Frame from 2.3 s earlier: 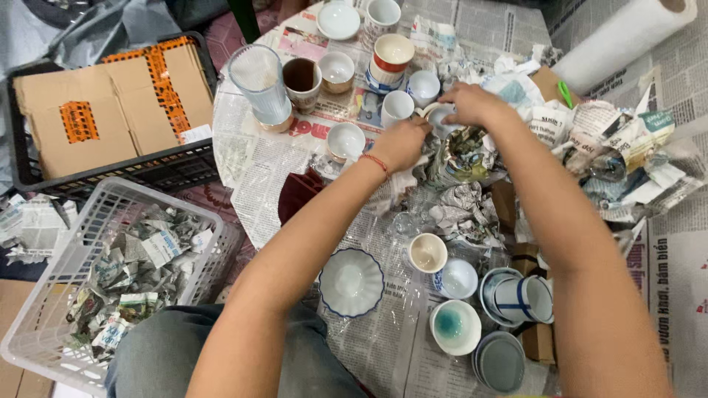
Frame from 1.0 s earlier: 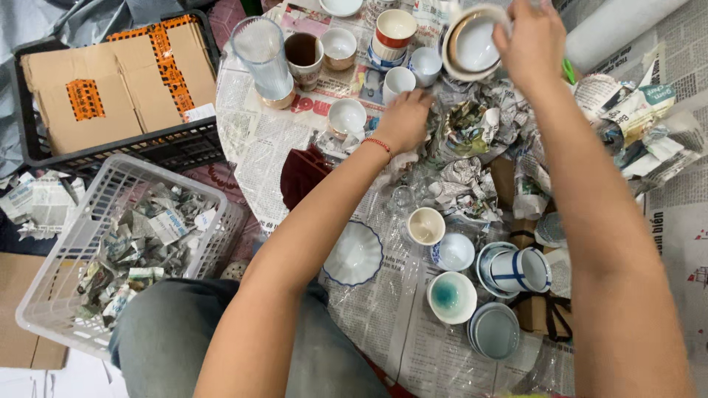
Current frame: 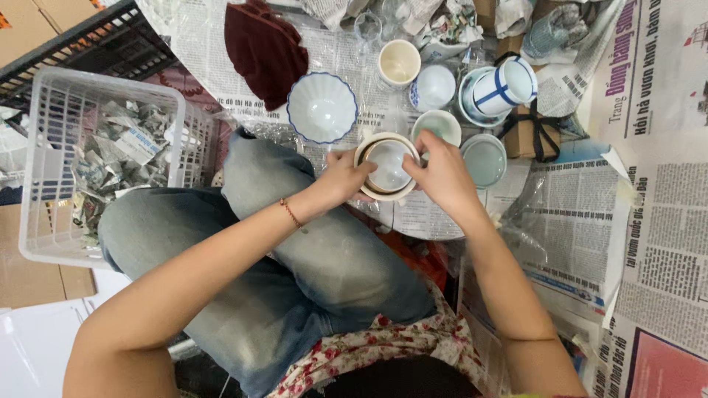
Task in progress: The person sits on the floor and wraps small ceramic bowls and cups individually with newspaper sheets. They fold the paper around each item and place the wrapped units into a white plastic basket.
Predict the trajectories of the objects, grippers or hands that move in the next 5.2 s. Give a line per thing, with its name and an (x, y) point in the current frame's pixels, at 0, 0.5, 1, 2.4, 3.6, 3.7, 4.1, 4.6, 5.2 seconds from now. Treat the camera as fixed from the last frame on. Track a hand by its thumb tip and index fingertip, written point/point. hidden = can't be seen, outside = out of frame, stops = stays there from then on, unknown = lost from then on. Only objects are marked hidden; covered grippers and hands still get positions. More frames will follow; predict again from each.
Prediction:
stack of nested ceramic bowls: (387, 166) (380, 160) (368, 147) hidden (358, 176) stops
newspaper piece with red letters and blue stripe: hidden hidden hidden (174, 133) (334, 142) (363, 132) (359, 169) (360, 154) (261, 117)
left hand: (375, 166)/(373, 156) (370, 154)/(368, 157) (336, 113)/(347, 97) (177, 177)/(178, 167) (278, 163)/(275, 152) (301, 173)/(295, 168) (310, 175)/(309, 158) (328, 155)/(328, 129) (266, 144)/(236, 110)
right hand: (403, 157)/(419, 154) (395, 150)/(411, 148) (369, 117)/(399, 89) (168, 136)/(173, 134) (383, 102)/(397, 118) (444, 117)/(447, 136) (409, 200)/(426, 197) (393, 200)/(397, 193) (362, 46)/(367, 6)

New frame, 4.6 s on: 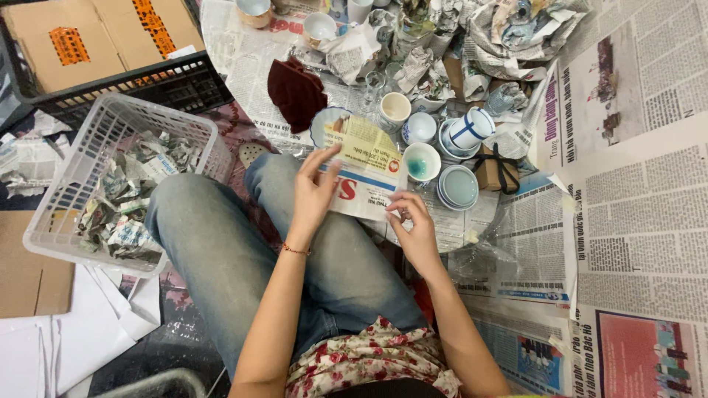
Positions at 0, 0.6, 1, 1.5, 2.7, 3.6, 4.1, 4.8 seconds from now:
newspaper piece with red letters and blue stripe: (363, 171) (291, 135) (287, 135) (312, 136) (325, 192) (313, 225) stops
small clear glass: hidden hidden (376, 82) (346, 154) (308, 186) (310, 186) (308, 193) hidden
left hand: (339, 168)/(341, 148) (290, 157)/(274, 127) (292, 158)/(245, 118) (308, 160)/(299, 130) (317, 205)/(320, 157) (293, 198)/(293, 181) (292, 208)/(294, 189) (293, 204)/(288, 199)
right hand: (387, 215)/(390, 208) (367, 105)/(374, 78) (375, 94)/(381, 84) (356, 161)/(384, 134) (300, 186)/(298, 149) (320, 199)/(318, 179) (322, 203)/(322, 189) (314, 203)/(325, 189)

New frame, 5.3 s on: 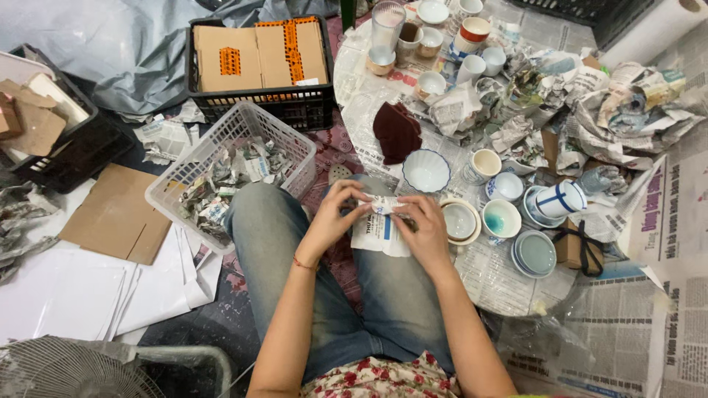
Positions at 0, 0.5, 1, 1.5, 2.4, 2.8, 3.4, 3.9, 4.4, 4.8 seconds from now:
newspaper piece with red letters and blue stripe: (382, 224) (386, 224) (382, 226) (389, 229) (390, 210) (395, 214) (387, 210) (393, 213) (385, 200) (375, 195)
left hand: (369, 209)/(368, 197) (369, 220)/(369, 202) (371, 224)/(368, 202) (376, 233)/(372, 211) (386, 220)/(387, 202) (391, 221)/(391, 208) (381, 217)/(384, 199) (387, 217)/(386, 207) (380, 211)/(379, 189) (377, 205)/(373, 187)
right hand: (393, 218)/(397, 210) (397, 223)/(404, 200) (394, 233)/(399, 220) (397, 236)/(396, 212) (404, 227)/(407, 218) (401, 223)/(410, 208) (397, 224)/(392, 211) (393, 218)/(400, 203) (384, 219)/(385, 201) (377, 214)/(378, 195)

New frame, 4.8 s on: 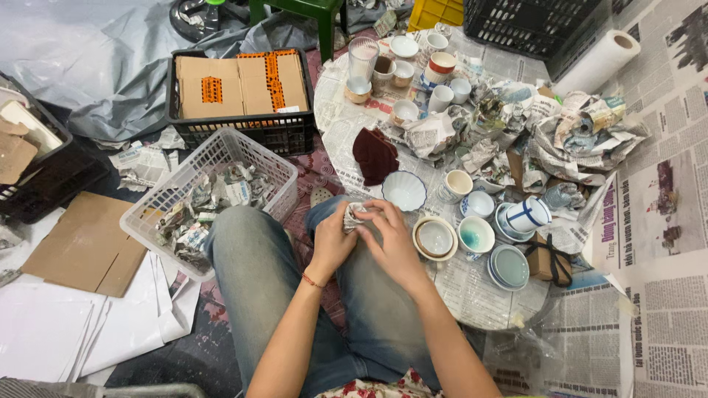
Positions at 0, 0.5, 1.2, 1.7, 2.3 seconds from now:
newspaper piece with red letters and blue stripe: (355, 216) (317, 184) (366, 189) (432, 97) (426, 98)
left hand: (358, 226)/(353, 208) (326, 209)/(321, 191) (367, 211)/(354, 196) (385, 155)/(374, 112) (380, 145)/(373, 108)
right hand: (357, 234)/(358, 215) (311, 179)/(304, 165) (373, 171)/(378, 176) (440, 86)/(446, 78) (422, 90)/(430, 73)

